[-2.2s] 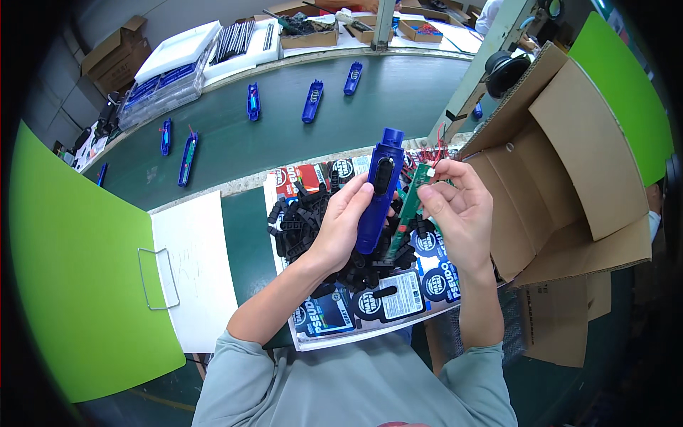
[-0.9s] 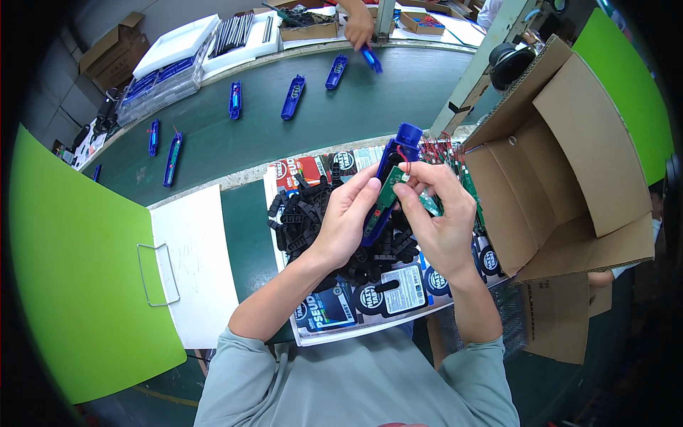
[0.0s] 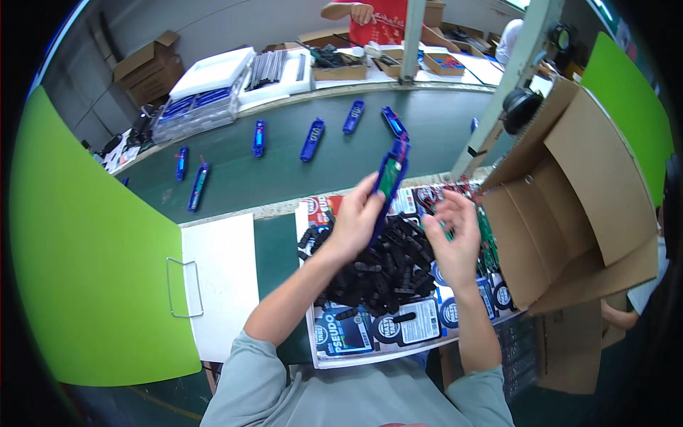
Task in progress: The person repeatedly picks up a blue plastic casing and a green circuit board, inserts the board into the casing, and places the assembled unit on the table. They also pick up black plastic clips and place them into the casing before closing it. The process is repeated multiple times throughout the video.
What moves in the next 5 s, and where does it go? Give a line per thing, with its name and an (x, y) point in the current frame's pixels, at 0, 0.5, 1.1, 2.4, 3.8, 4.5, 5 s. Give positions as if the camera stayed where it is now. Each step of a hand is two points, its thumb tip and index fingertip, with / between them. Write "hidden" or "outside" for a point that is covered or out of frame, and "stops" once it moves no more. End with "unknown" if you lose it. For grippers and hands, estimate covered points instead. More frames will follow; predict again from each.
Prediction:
blue plastic casing: (388, 187) (337, 148) (228, 176) stops
blue plastic casing: (312, 140) (312, 140) (310, 129) (416, 240) (424, 238) (416, 240) (399, 243)
green circuit board: (387, 184) (337, 147) (228, 177) stops
green circuit board: hidden hidden hidden hidden (469, 247) (467, 251) (487, 228)
black plastic clip: hidden hidden hidden (414, 232) (396, 228) (400, 233) (402, 231)
left hand: (383, 193)/(390, 177) (319, 156)/(319, 150) (290, 143)/(281, 132) (400, 247)/(400, 223) (393, 241)/(393, 227) (397, 246)/(399, 231) (400, 246)/(402, 232)
right hand: (425, 220)/(444, 193) (468, 233)/(473, 223) (420, 239)/(424, 233) (427, 234)/(425, 220) (470, 228)/(473, 227) (463, 238)/(472, 230) (486, 224)/(488, 215)

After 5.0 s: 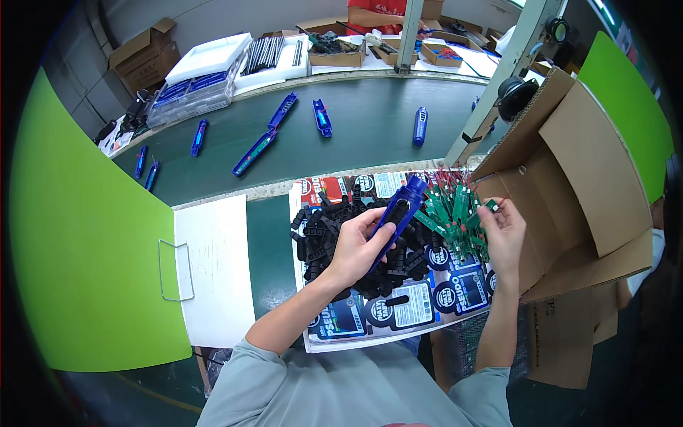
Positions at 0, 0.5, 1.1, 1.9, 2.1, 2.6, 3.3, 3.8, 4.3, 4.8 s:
blue plastic casing: (395, 219) (394, 214) (389, 212) (399, 204) (360, 149) (318, 127) (282, 150) stops
blue plastic casing: (283, 111) (283, 111) (283, 111) (283, 111) (283, 111) (283, 111) (243, 108) (305, 83) (433, 180) (451, 202)
green circuit board: (482, 211) (419, 222) (386, 222) (400, 198) (359, 142) (312, 123) (299, 139) stops
black plastic clip: (397, 212) (394, 199) (393, 196) hidden hidden hidden hidden hidden hidden hidden
black plastic clip: hidden hidden hidden hidden hidden hidden (395, 222) (416, 204) (424, 182) (407, 184)
left hand: (394, 227)/(397, 213) (379, 209)/(391, 196) (376, 208)/(391, 195) (390, 215)/(395, 194) (357, 159)/(364, 148) (319, 140)/(315, 132) (239, 122)/(232, 114) (311, 106)/(305, 90) (404, 201)/(411, 183) (408, 206)/(407, 195)
right hand: (481, 209)/(483, 201) (434, 202)/(442, 178) (402, 205)/(409, 189) (398, 197)/(431, 156) (412, 193)/(440, 160) (431, 207)/(436, 188) (395, 225)/(399, 223) (419, 211)/(416, 198) (435, 181)/(442, 175) (433, 193)/(471, 173)

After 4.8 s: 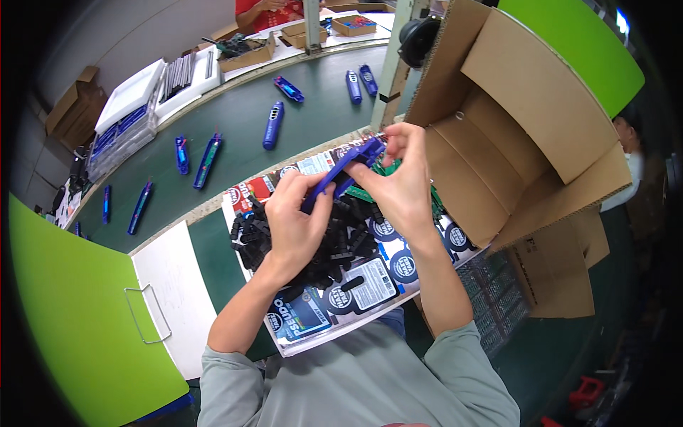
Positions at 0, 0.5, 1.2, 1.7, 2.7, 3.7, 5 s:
blue plastic casing: (341, 173) (308, 174) (338, 180) (344, 183) (306, 192) (261, 123) hidden
blue plastic casing: (273, 125) (273, 125) (273, 125) (273, 125) (273, 125) (273, 125) (235, 169)
green circuit board: hidden (402, 184) (473, 156) (400, 160) (258, 196) (257, 124) hidden
black plastic clip: (320, 165) (309, 172) (307, 162) (339, 178) (328, 179) hidden hidden
left hand: (328, 187)/(323, 176) (305, 186)/(306, 179) (305, 178)/(311, 177) (316, 186)/(333, 182) (309, 191)/(325, 179) (267, 137)/(268, 132) (240, 173)/(241, 158)
right hand: (350, 166)/(387, 133) (404, 172)/(408, 168) (438, 142)/(449, 127) (420, 151)/(424, 128) (340, 191)/(339, 170) (362, 174)/(373, 148) (347, 174)/(340, 170)

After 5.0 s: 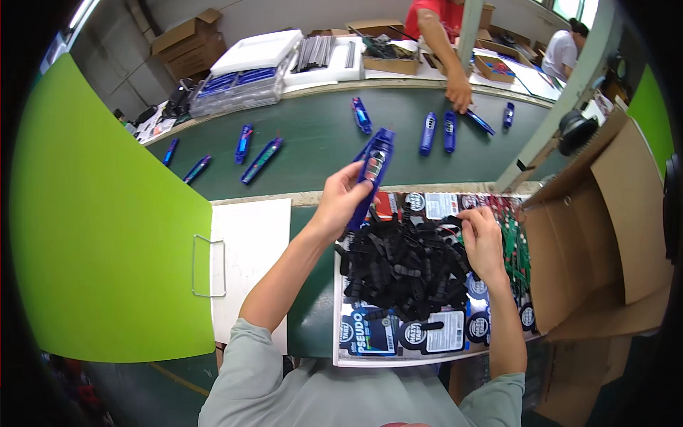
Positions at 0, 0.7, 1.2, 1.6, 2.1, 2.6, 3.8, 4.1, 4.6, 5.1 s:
blue plastic casing: (369, 177) (453, 236) (471, 241) (447, 234) (445, 236) (454, 243) (472, 249) (476, 252) (480, 255) (493, 262)
green circuit board: hidden hidden hidden (497, 236) (506, 250) (492, 259) (481, 262) (481, 265) (472, 259) (489, 262)
black plastic clip: (452, 221) (455, 237) (456, 232) (437, 222) (440, 221) (447, 219) (454, 223) (457, 222) (457, 221) hidden
left hand: (372, 183)/(376, 167) (445, 243)/(445, 229) (442, 242)/(447, 219) (430, 235)/(431, 214) (436, 231)/(436, 219) (441, 228)/(445, 213) (442, 225)/(452, 217) (444, 227)/(455, 215) (444, 227)/(455, 214) (451, 233)/(461, 218)
right hand: (468, 223)/(463, 217) (468, 237)/(469, 231) (483, 232)/(500, 203) (480, 233)/(486, 230) (503, 229)/(509, 205) (511, 233)/(517, 218) (501, 235)/(510, 226) (486, 232)/(501, 218) (474, 234)/(482, 221) (470, 232)/(487, 218)

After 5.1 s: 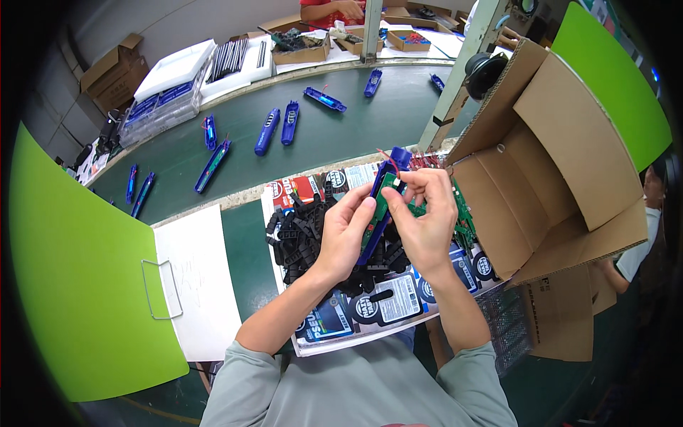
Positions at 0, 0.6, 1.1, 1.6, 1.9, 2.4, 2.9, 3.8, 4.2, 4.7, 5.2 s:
blue plastic casing: (382, 205) (371, 191) (298, 116) (273, 132) stops
blue plastic casing: (289, 123) (289, 123) (289, 123) (267, 122) (254, 138) (233, 250) stops
blue plastic casing: (267, 131) (267, 131) (267, 131) (267, 131) (267, 131) (267, 131) (228, 130) (376, 167) (392, 180) (362, 178) (353, 188)
green circuit board: (381, 206) (368, 191) (298, 116) (273, 132) stops
green circuit board: hidden hidden hidden hidden hidden hidden hidden hidden (404, 206) (398, 210) (399, 221)
black plastic clip: hidden hidden hidden hidden hidden (362, 201) (348, 203) (371, 175) (361, 177) (350, 178) (355, 188)
left hand: (370, 198)/(380, 182) (376, 206)/(378, 182) (311, 135)/(311, 131) (278, 135)/(268, 128) (255, 158)/(249, 151) (237, 274)/(225, 260) (237, 153)/(229, 141) (361, 193)/(363, 180) (370, 190)/(369, 180) (344, 191)/(347, 187) (348, 202)/(352, 194)
right hand: (388, 193)/(402, 175) (386, 187)/(416, 152) (416, 198)/(424, 179) (424, 193)/(427, 181) (425, 192)/(428, 180) (368, 206)/(366, 196) (356, 205)/(352, 198) (383, 168)/(391, 165) (396, 176)/(421, 149) (407, 218)/(411, 210) (401, 227)/(401, 215)

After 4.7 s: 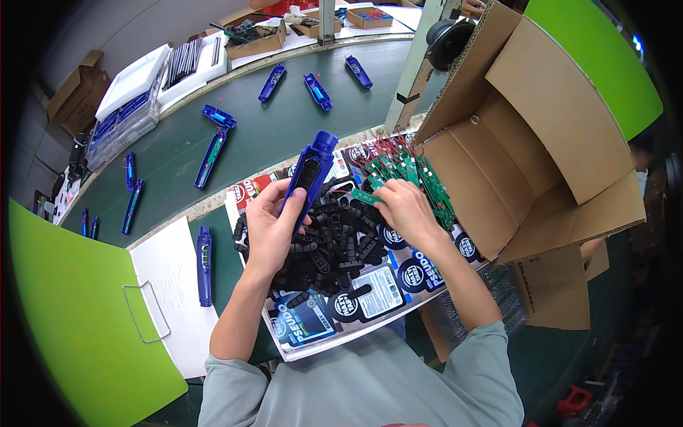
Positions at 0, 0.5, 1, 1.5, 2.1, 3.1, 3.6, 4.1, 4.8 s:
blue plastic casing: (307, 181) (309, 189) (311, 193) (316, 189) (320, 195) (250, 138) (216, 152) stops
blue plastic casing: (271, 83) (271, 83) (271, 83) (271, 83) (271, 83) (271, 83) (271, 83) (216, 91) (323, 162)
green circuit board: (368, 199) (370, 210) (370, 195) (343, 206) (319, 209) (250, 137) (216, 152) stops
black plastic clip: (307, 175) (315, 184) (319, 185) (324, 172) (329, 174) hidden hidden hidden hidden
black plastic clip: hidden hidden hidden hidden hidden hidden hidden (342, 189) (348, 162)
left hand: (302, 190)/(306, 185) (309, 200)/(313, 191) (313, 203)/(317, 197) (304, 196)/(321, 177) (307, 198)/(325, 179) (243, 147)/(244, 142) (217, 129)/(211, 131) (215, 117)/(209, 118) (321, 185)/(323, 165)
right hand: (378, 206)/(381, 197) (372, 216)/(372, 203) (379, 201)/(374, 189) (372, 190)/(375, 170) (347, 184)/(342, 164) (366, 181)/(374, 158) (373, 185)/(372, 177) (355, 200)/(349, 193) (358, 158)/(362, 150)

